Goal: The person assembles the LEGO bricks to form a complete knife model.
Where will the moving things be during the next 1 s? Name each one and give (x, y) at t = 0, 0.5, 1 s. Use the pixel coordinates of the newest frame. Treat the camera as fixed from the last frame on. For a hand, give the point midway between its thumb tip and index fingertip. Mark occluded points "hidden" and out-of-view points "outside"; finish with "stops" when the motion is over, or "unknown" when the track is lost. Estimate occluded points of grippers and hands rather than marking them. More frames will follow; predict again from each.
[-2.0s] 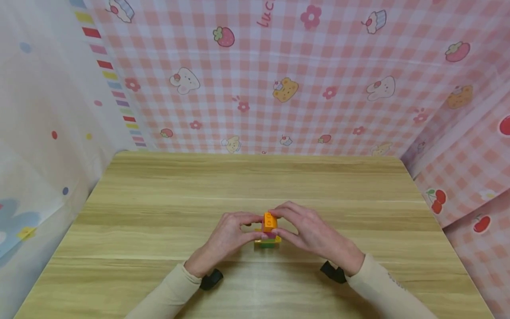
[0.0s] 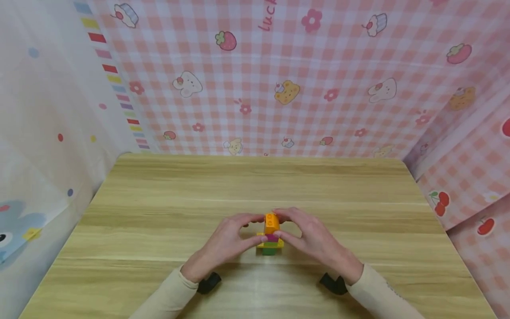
multicolored LEGO knife model: (271, 237) (272, 233) (271, 225)
left hand: (265, 224) (249, 216) (237, 210)
right hand: (272, 221) (273, 213) (273, 202)

